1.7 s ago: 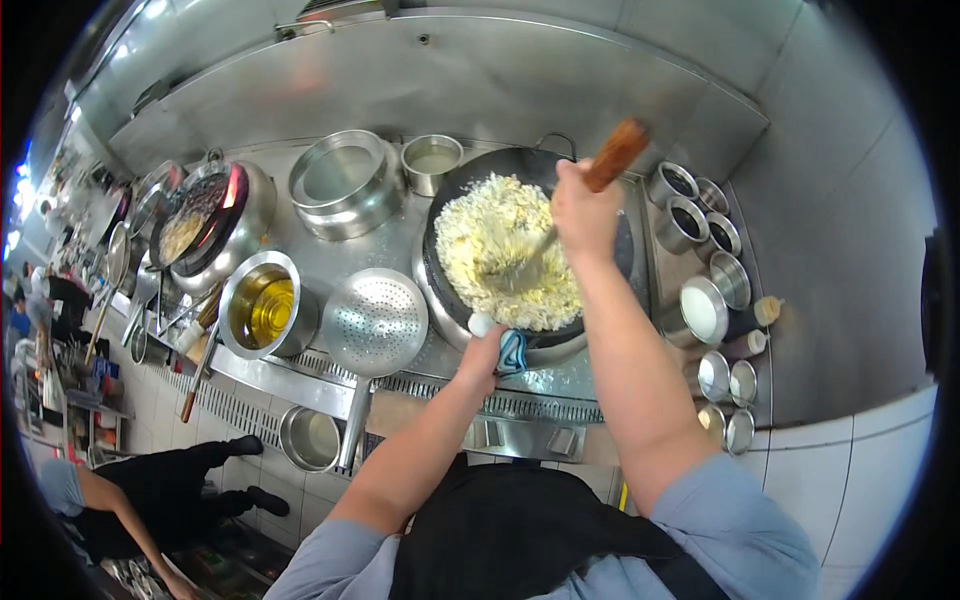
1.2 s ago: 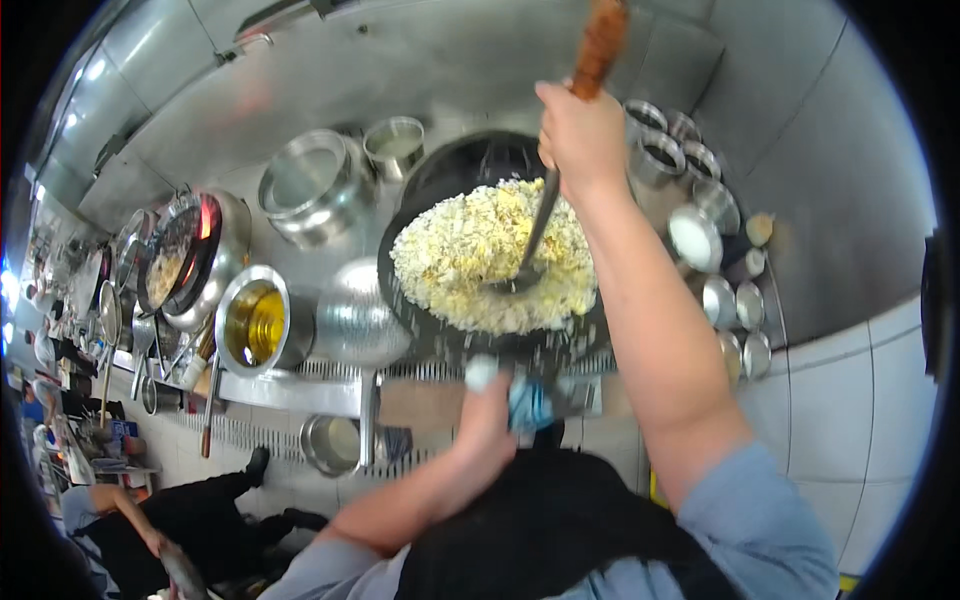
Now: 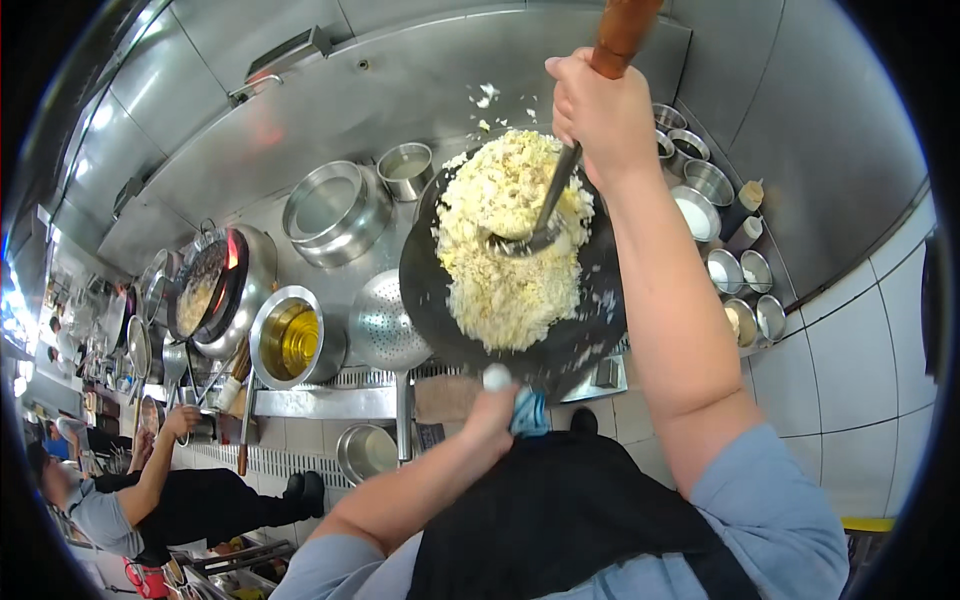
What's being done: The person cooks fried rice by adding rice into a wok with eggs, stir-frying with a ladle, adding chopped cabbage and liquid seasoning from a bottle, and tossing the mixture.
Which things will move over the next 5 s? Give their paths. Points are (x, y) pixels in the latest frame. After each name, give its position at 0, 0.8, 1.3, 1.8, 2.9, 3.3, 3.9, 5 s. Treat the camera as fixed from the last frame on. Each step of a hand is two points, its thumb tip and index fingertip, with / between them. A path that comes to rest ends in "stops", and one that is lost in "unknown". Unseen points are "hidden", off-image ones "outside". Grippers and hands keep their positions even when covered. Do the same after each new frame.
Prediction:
black wok: (513, 262) (512, 267) (521, 229) (503, 205) (502, 209) (505, 205) stops
steel ladle with wooden handle: (570, 154) (552, 121) (565, 74) (518, 126) (436, 82) (485, 99) (617, 132) (549, 129)
blue and white cloth: (525, 406) (523, 401) (529, 346) (532, 301) (548, 305) (546, 306) (532, 309) (535, 306)
egg fried rice: (513, 235) (503, 227) (500, 211) (470, 203) (492, 201) (499, 204) (489, 199) (509, 198)
left hand: (513, 366)/(518, 356) (515, 361)/(519, 359) (519, 320)/(525, 319) (517, 284)/(518, 281) (531, 290)/(528, 286) (528, 292)/(529, 289) (521, 285)/(528, 292) (522, 281)/(525, 286)
right hand: (541, 78)/(564, 102) (526, 27)/(534, 40) outside (506, 60)/(523, 74) (399, 50)/(409, 56) (458, 41)/(466, 45) (606, 76)/(625, 94) (552, 81)/(562, 94)

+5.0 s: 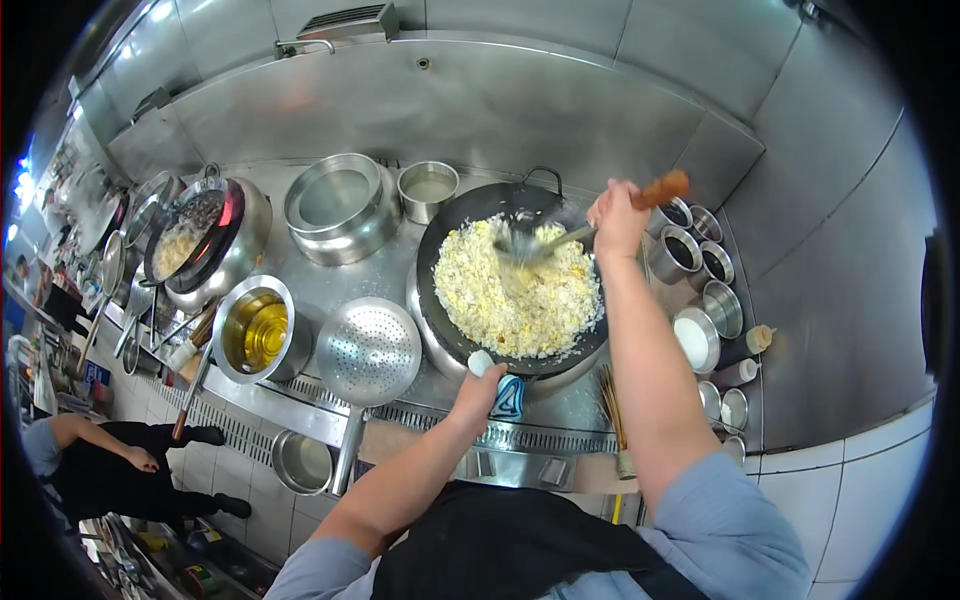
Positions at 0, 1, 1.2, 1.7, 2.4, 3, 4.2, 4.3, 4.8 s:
black wok: (518, 279) (507, 285) (500, 284) (518, 287) (524, 286) (526, 286) (520, 287) (512, 286) (512, 332)
steel ladle with wooden handle: (586, 229) (540, 234) (537, 243) (572, 283) (619, 296) (654, 268) (587, 219) (593, 248) (587, 284)
blue and white cloth: (506, 391) (510, 388) (504, 387) (508, 389) (501, 389) (504, 391) (511, 390) (503, 390) (501, 465)
egg fried rice: (518, 288) (504, 294) (494, 294) (517, 292) (518, 286) (514, 285) (506, 292) (498, 294) (516, 310)
left hand: (501, 364)/(502, 367) (496, 366)/(496, 363) (492, 366)/(492, 363) (503, 362)/(506, 370) (500, 363)/(504, 372) (497, 364)/(502, 373) (492, 366)/(494, 364) (489, 366)/(492, 366) (493, 423)/(501, 419)
right hand: (610, 178)/(615, 197) (552, 167)/(566, 192) (531, 178)/(562, 208) (581, 229)/(595, 254) (673, 248)/(674, 276) (696, 234)/(691, 257) (595, 143)/(614, 165) (581, 165)/(604, 191) (600, 211)/(609, 229)

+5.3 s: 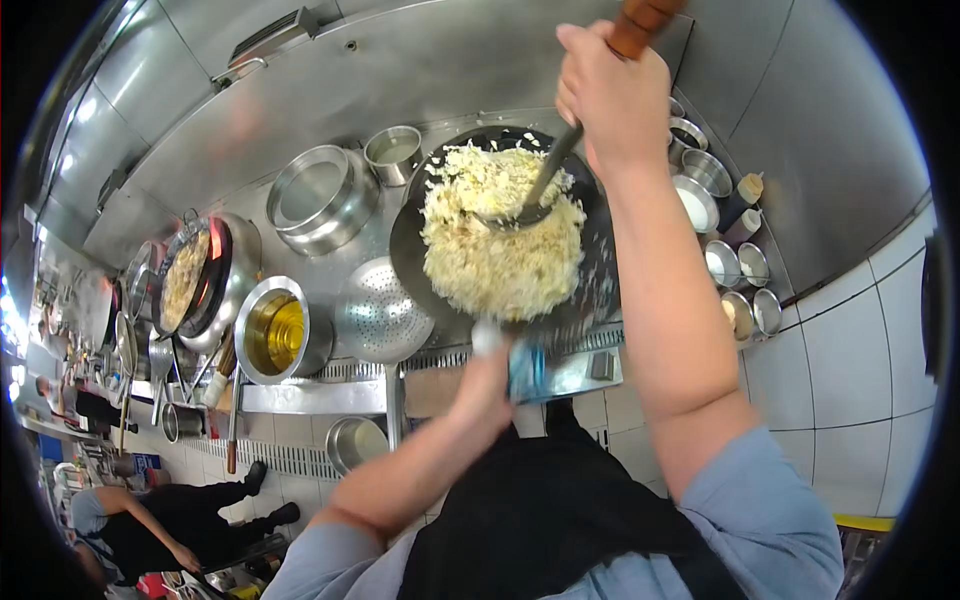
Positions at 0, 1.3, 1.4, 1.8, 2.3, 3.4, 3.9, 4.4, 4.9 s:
black wok: (504, 237) (496, 226) (516, 222) (518, 223) (504, 217) (478, 184) stops
steel ladle with wooden handle: (570, 138) (551, 157) (540, 171) (536, 169) (535, 127) (512, 119) (496, 140) (512, 141) (567, 161)
blue and white cloth: (522, 367) (506, 323) (512, 327) (513, 318) (514, 352) (514, 367) (518, 371) (521, 348) (527, 292)
egg fried rice: (502, 232) (502, 234) (508, 234) (509, 244) (505, 211) (474, 188) (476, 195) (479, 191) (473, 186)
left hand: (504, 325)/(515, 320) (485, 300)/(499, 304) (492, 306)/(504, 311) (497, 304)/(507, 307) (508, 325)/(515, 326) (513, 328)/(522, 340) (512, 330)/(523, 342) (507, 305)/(524, 320) (516, 264)/(528, 272)
right hand: (558, 45)/(576, 72) (512, 65)/(534, 91) (517, 81)/(533, 97) (506, 68)/(522, 82) (527, 46)/(536, 62) (497, 62)/(518, 76) (499, 79)/(514, 96) (485, 94)/(512, 105) (556, 111)/(580, 129)

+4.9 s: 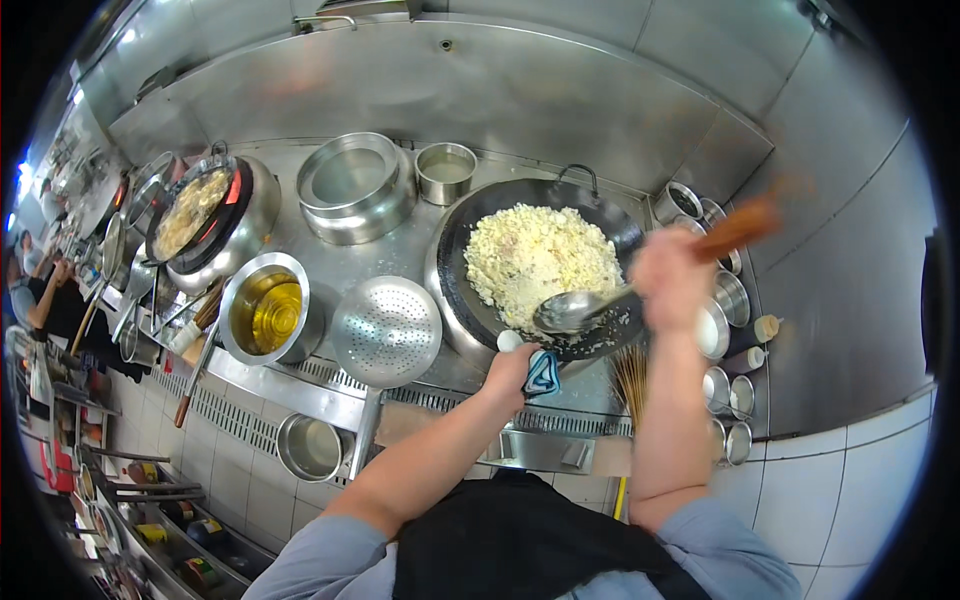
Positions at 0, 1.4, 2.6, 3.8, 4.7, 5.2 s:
black wok: (546, 270) (554, 259) (556, 259) (558, 325) (554, 314) (564, 308)
steel ladle with wooden handle: (638, 282) (635, 265) (627, 204) (654, 256) (642, 280) (613, 261)
blue and white cloth: (537, 369) (529, 369) (533, 367) (519, 426) (533, 372) (530, 394)
egg fried rice: (540, 268) (545, 265) (538, 264) (555, 314) (557, 308) (555, 315)
left hand: (537, 339)/(545, 351) (528, 341)/(528, 343) (526, 341)/(526, 343) (514, 389)/(525, 391) (518, 360)/(530, 365) (514, 366)/(521, 373)
right hand: (648, 229)/(662, 258) (659, 207)/(666, 234) (652, 141)/(658, 159) (665, 176)/(667, 205) (679, 182)/(676, 216) (634, 158)/(633, 185)

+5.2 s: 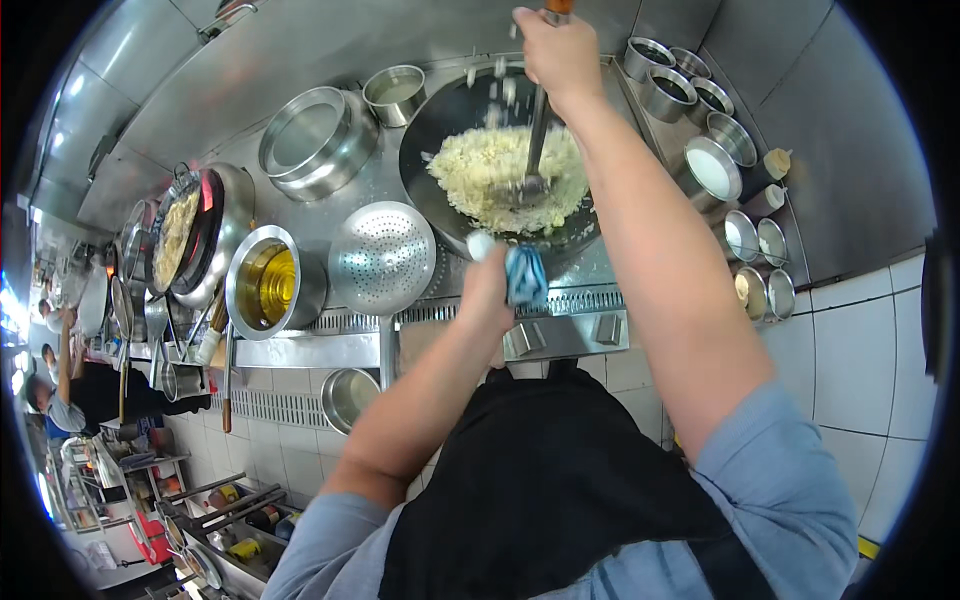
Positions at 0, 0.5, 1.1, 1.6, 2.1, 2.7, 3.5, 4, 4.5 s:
black wok: (507, 162) (484, 136) (484, 136) (484, 136) (494, 138) (494, 138) (489, 134) (505, 125) (500, 128)
steel ladle with wooden handle: (542, 99) (530, 89) (517, 79) (528, 57) (600, 105) (531, 45) (492, 48) (579, 73) (620, 51)
blue and white cloth: (522, 273) (530, 292) (525, 341) (512, 331) (547, 245) (527, 249) (538, 244) (530, 254) (529, 253)
egg fried rice: (507, 177) (492, 157) (473, 135) (453, 143) (491, 145) (462, 124) (469, 126) (485, 124) (488, 133)
left hand: (496, 249)/(506, 254) (519, 244)/(535, 267) (526, 298)/(532, 308) (502, 282)/(519, 297) (524, 213)/(551, 230) (508, 227)/(506, 228) (515, 226)/(514, 226) stops

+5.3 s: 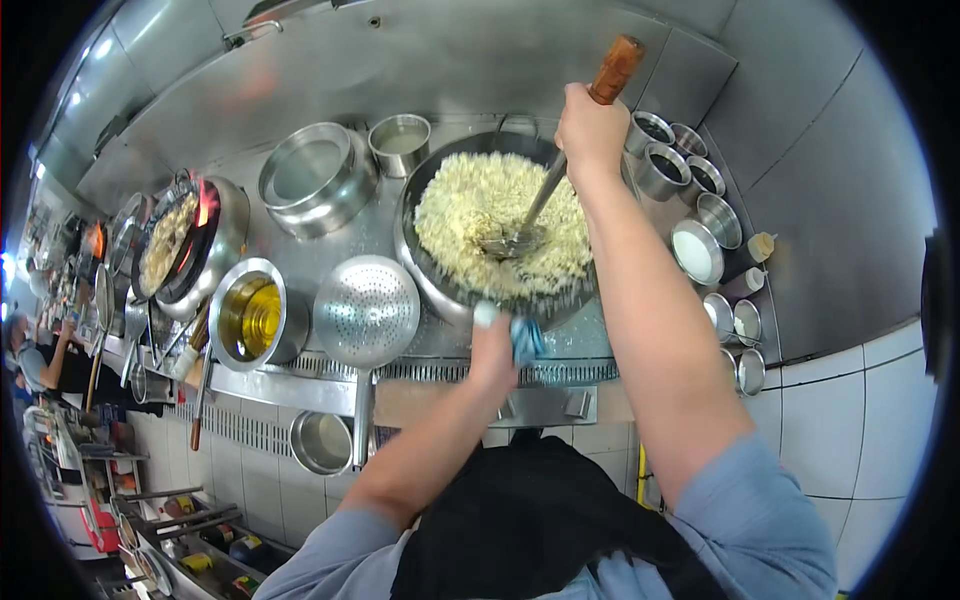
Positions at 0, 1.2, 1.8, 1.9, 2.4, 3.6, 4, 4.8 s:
black wok: (504, 225) (481, 223) (482, 213) (481, 215) (475, 217) (474, 219) (481, 220) (498, 210)
steel ladle with wooden handle: (559, 167) (557, 322) (619, 272) (622, 276) (561, 313) (589, 323) (583, 326) (617, 271)
blue and white cloth: (522, 337) (505, 317) (513, 325) (515, 311) (512, 315) (508, 312) (508, 314) (502, 321)
egg fried rice: (502, 223) (477, 236) (490, 226) (478, 229) (465, 209) (465, 203) (470, 197) (502, 221)
left hand: (508, 324)/(510, 320) (497, 290)/(505, 299) (488, 290)/(513, 306) (502, 287)/(513, 295) (503, 295)/(500, 294) (497, 295)/(500, 292) (494, 293)/(496, 290) (487, 293)/(501, 301)
right hand: (570, 74)/(568, 94) (587, 392)/(578, 372) (659, 334)/(657, 300) (677, 350)/(672, 311) (608, 359)/(599, 326) (632, 380)/(629, 339) (625, 385)/(622, 347) (657, 323)/(651, 288)

